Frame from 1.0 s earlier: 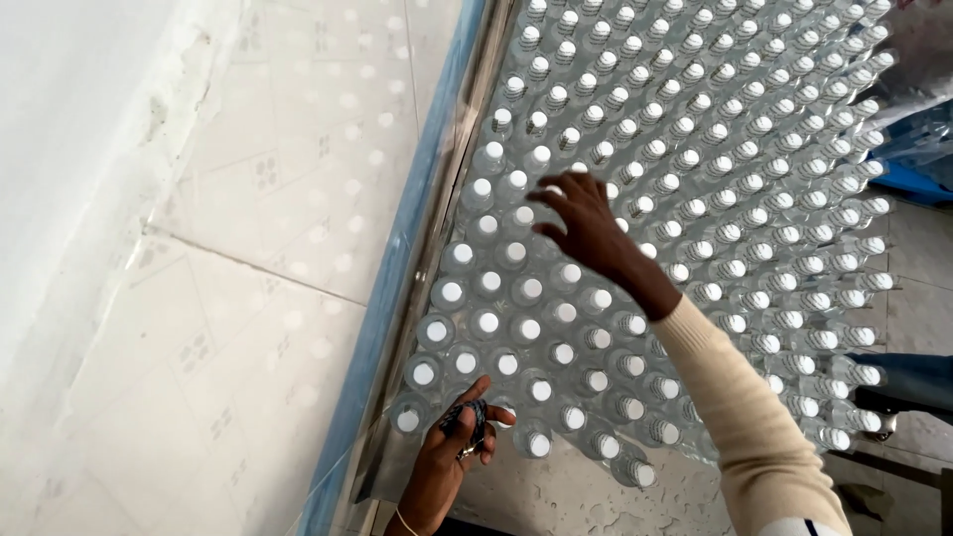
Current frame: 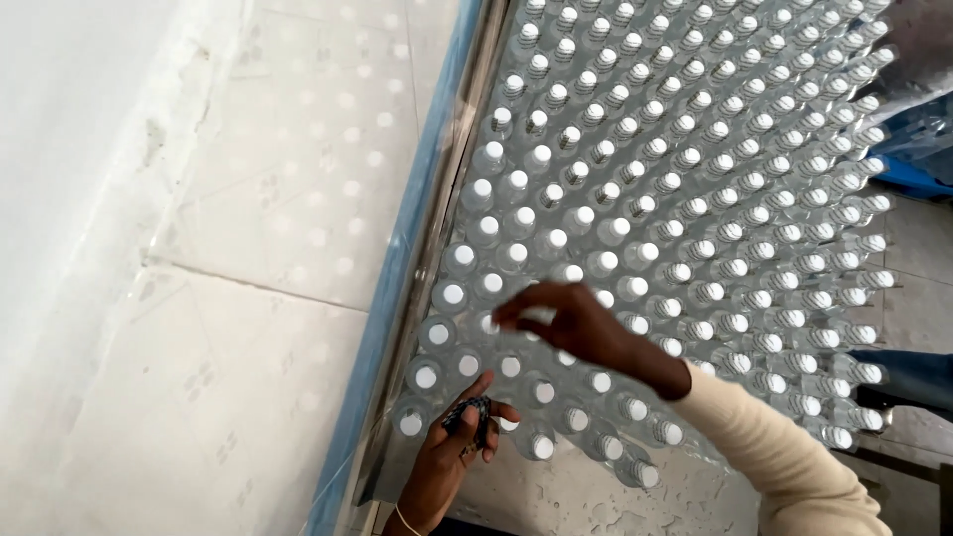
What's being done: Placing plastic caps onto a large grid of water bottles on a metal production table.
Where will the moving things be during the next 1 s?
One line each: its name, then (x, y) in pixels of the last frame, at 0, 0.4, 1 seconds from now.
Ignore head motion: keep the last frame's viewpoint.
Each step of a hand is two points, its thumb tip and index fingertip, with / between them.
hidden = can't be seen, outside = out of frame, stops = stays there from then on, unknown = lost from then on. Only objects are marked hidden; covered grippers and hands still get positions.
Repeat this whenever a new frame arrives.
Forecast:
bunch of dark printed plastic cap seals: (468, 421) (437, 431) (439, 426)
left hand: (471, 405)/(491, 378) (440, 411)/(455, 381) (442, 406)/(459, 379)
right hand: (507, 321)/(495, 308) (537, 130)/(533, 123) (540, 164)/(541, 150)

